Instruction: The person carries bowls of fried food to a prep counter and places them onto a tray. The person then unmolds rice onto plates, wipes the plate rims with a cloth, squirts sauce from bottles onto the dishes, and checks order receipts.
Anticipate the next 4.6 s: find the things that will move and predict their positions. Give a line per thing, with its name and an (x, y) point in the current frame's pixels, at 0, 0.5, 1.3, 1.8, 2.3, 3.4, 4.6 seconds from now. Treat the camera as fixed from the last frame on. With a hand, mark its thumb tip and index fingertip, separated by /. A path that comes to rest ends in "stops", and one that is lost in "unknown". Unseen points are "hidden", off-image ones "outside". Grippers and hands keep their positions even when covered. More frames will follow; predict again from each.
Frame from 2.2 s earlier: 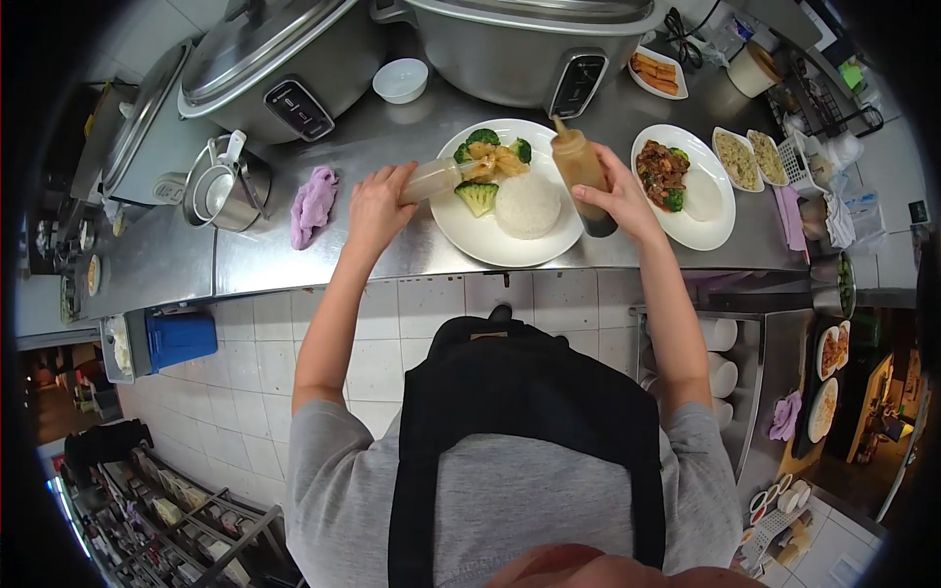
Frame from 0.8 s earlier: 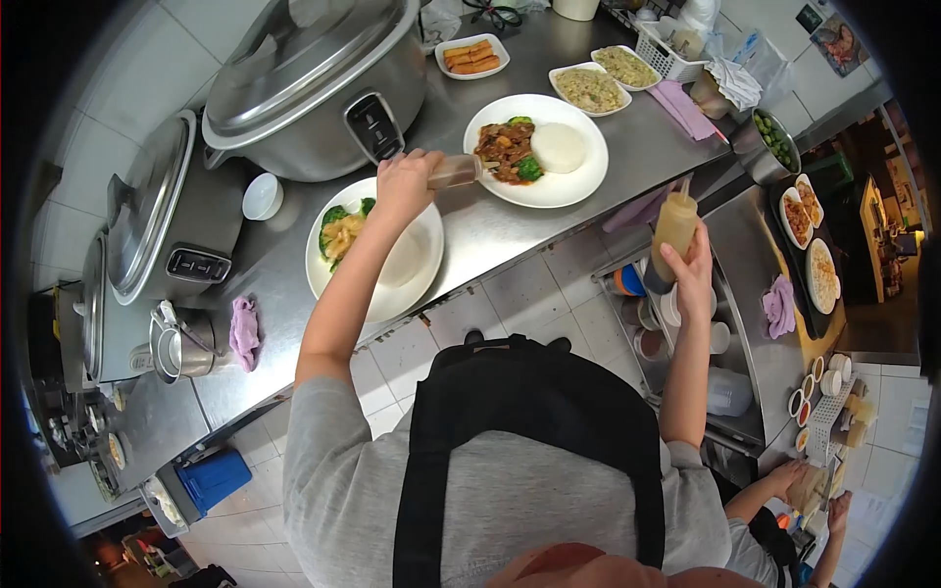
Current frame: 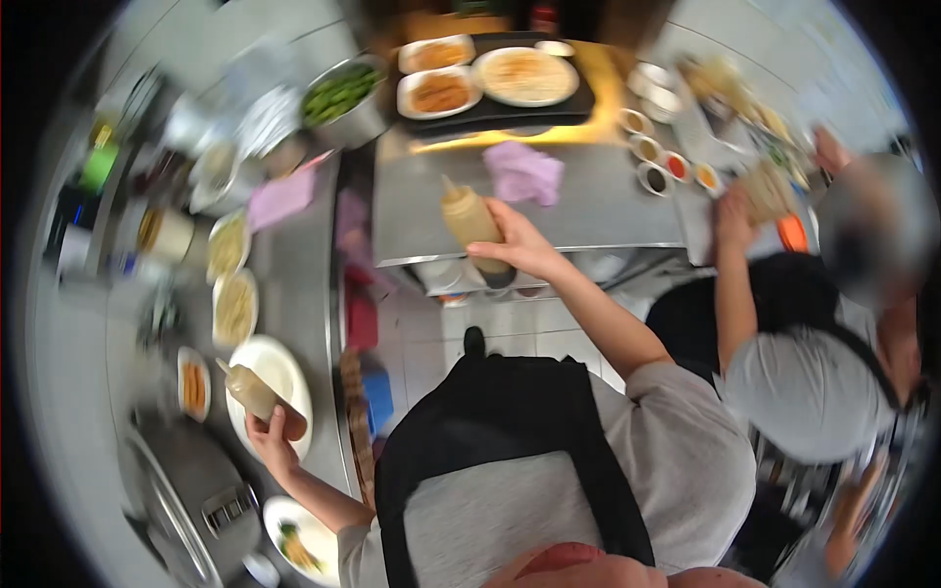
squeeze bottle of reddish-brown sauce: (262, 400) (674, 93) hidden hidden hidden hidden hidden
squeeze bottle of dark sauce: (476, 232) (752, 121) hidden hidden hidden hidden hidden
white order receipt: hidden hidden hidden hidden hidden (291, 38) (277, 11)
left hand: (276, 405)/(256, 389) (687, 113)/(676, 83) (572, 166)/(551, 119) (396, 220)/(398, 191) unknown
right hand: (469, 250)/(472, 205) (739, 117)/(760, 117) (592, 142)/(592, 114) (431, 193)/(418, 161) (510, 152)/(505, 130) outside unknown

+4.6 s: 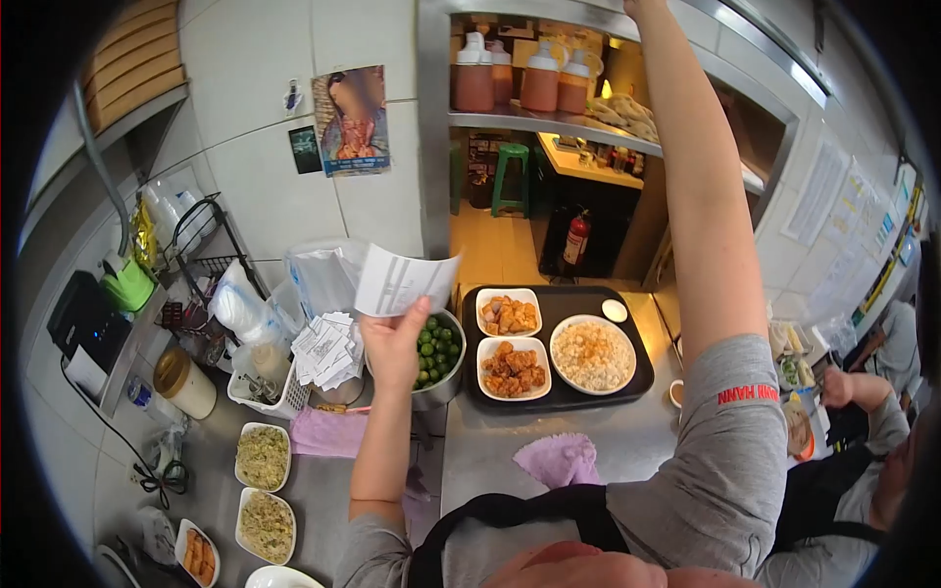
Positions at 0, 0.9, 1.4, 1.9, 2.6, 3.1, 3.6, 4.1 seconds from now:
white order receipt: (401, 281) outside hidden hidden hidden hidden hidden hidden
left hand: (424, 299)/(410, 275) outside unknown

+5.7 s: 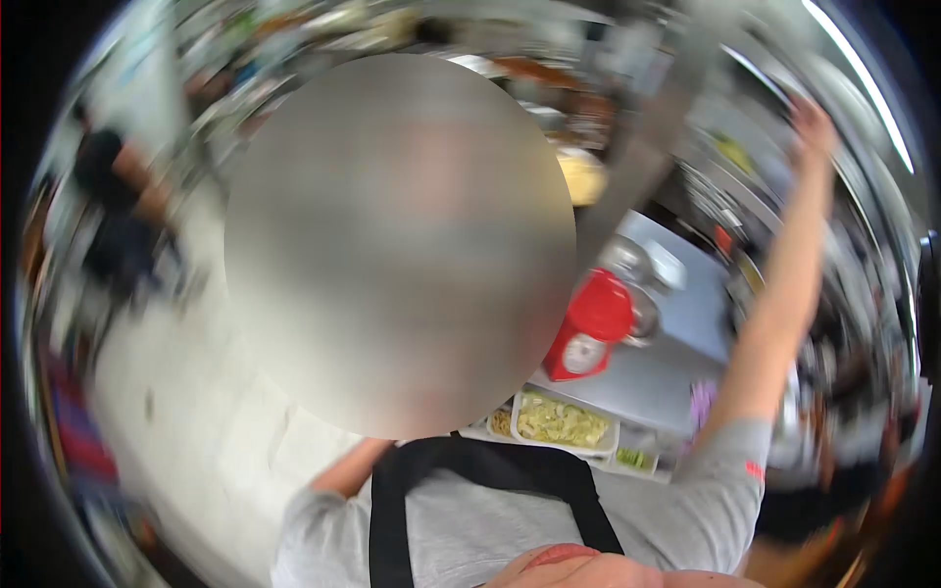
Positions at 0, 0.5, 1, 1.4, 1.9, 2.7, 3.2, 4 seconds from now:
left hand: (461, 399)/(471, 384) outside unknown
right hand: (803, 110)/(804, 104) (339, 283)/(335, 208) (346, 460)/(346, 447) (252, 416)/(258, 409) (98, 458)/(97, 455) unknown

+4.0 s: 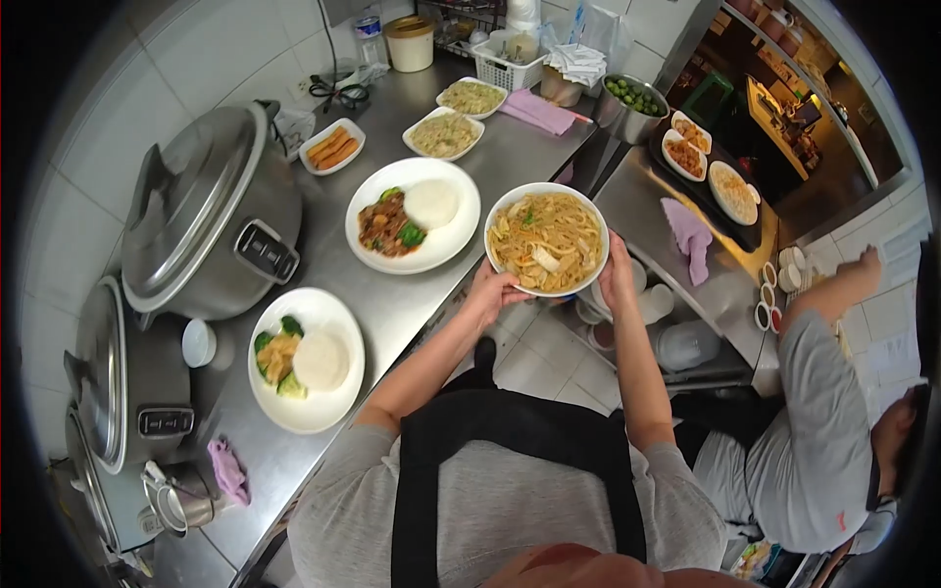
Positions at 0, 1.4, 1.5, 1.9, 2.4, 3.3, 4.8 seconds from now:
white plate of broccoli and rice: (306, 359) (308, 360) (320, 356) (352, 311) (349, 280) stops
white plate of beef and rice: (413, 215) (413, 215) (413, 215) (362, 184) (360, 168) stops
white bowl of noodles: (545, 240) (524, 134) stops
purple cloth: (687, 237) (687, 237) (687, 237) (687, 237) (687, 237) (742, 266) (592, 226)
left hand: (516, 279)/(507, 252) (345, 407)/(327, 405) (355, 406)/(335, 403) (374, 364)/(355, 360) (435, 313)/(443, 312) (673, 257)/(676, 253) (604, 202)/(604, 180)
right hand: (615, 235)/(602, 227) (463, 206)/(455, 200) (436, 204)/(431, 202) (403, 192)/(402, 191) (510, 195)/(504, 193) (736, 258)/(746, 252) (624, 190)/(615, 183)

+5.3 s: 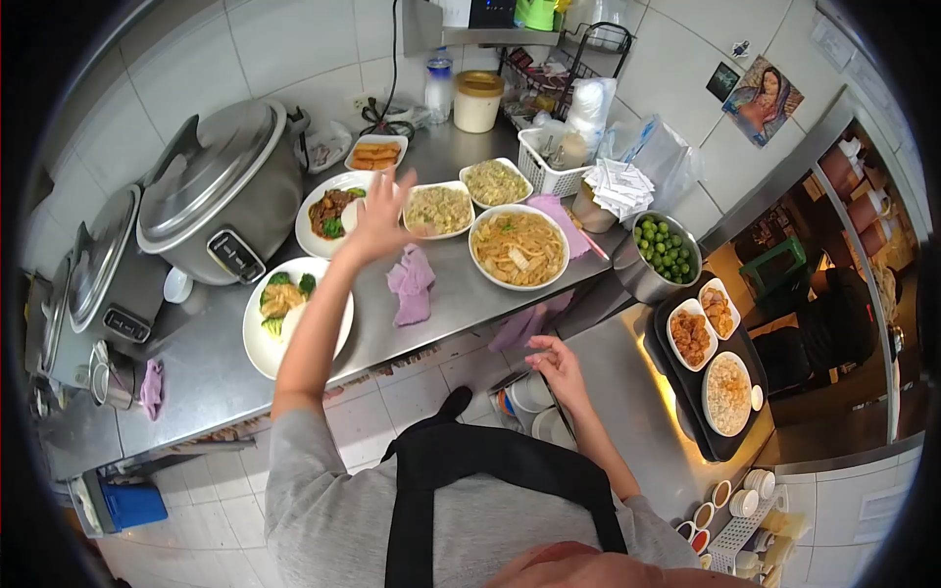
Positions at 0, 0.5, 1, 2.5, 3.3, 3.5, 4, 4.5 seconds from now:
white order receipt: hidden hidden outside (692, 312) (635, 567) outside outside hidden
left hand: (427, 228)/(412, 172) outside outside (686, 320)/(691, 307) (629, 556)/(644, 558) outside outside unknown
right hand: (536, 357)/(533, 340) (585, 335)/(586, 322) (597, 331)/(600, 322) unknown

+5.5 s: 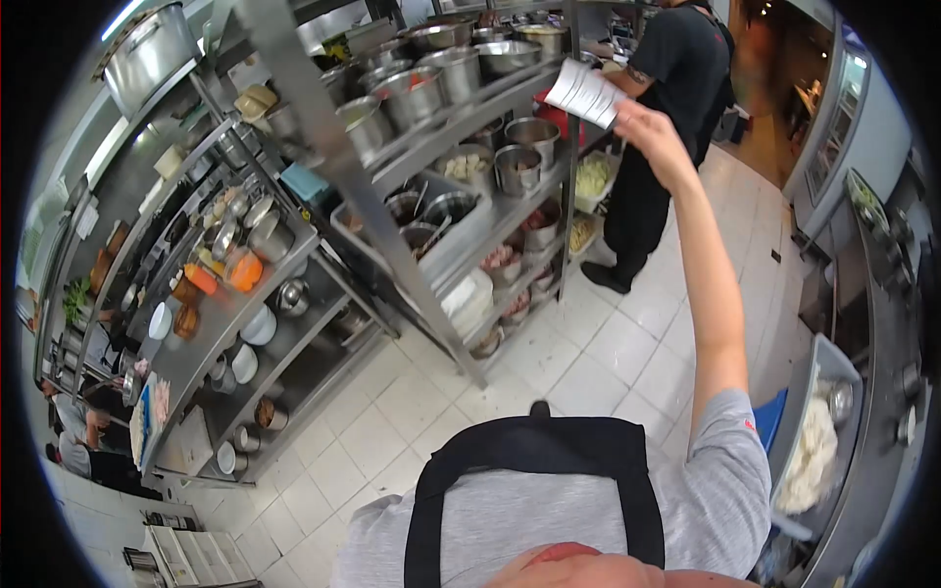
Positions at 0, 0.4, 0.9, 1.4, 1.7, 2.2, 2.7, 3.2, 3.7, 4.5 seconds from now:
white order receipt: (585, 94) outside hidden hidden hidden hidden hidden hidden hidden hidden
left hand: (416, 479)/(407, 477) (433, 347)/(421, 345) (571, 429)/(574, 435) (639, 454)/(635, 466) (617, 506)/(608, 514) (646, 572)/(650, 570) outside unknown
right hand: (623, 113)/(612, 107) outside outside (595, 64)/(581, 44) (566, 393)/(563, 394) (411, 489)/(407, 486) outside outside unknown

